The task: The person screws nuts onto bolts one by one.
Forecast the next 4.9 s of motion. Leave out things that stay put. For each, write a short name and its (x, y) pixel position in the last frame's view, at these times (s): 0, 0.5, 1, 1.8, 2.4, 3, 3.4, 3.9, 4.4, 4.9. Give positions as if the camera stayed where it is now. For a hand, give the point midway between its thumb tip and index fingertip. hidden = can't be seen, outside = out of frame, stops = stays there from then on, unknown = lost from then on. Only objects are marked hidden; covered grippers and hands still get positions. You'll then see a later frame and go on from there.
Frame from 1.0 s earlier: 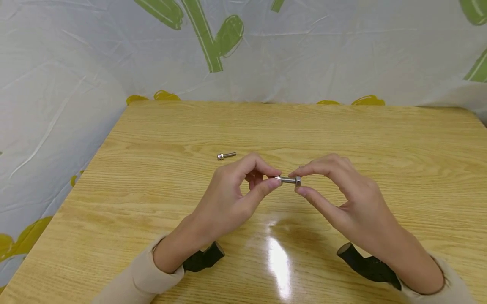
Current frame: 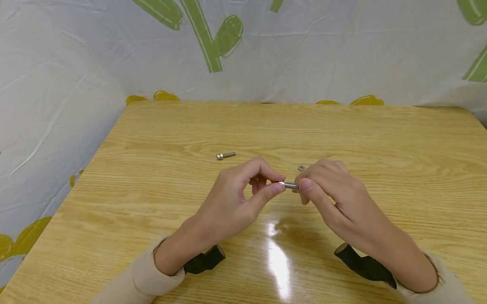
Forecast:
right hand: (312, 194) (306, 187) (305, 187) (312, 191) (306, 186) (308, 186) (311, 191) (307, 187) (307, 186) (307, 190)

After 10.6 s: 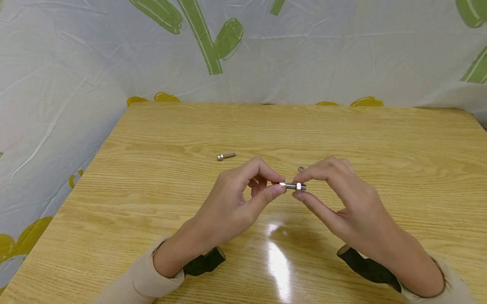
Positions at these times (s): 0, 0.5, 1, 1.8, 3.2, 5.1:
silver hex nut: (298, 187) (300, 187) (296, 187) (289, 178) (292, 181) (293, 184)
right hand: (305, 189) (305, 192) (301, 190) (296, 183) (298, 185) (300, 191)

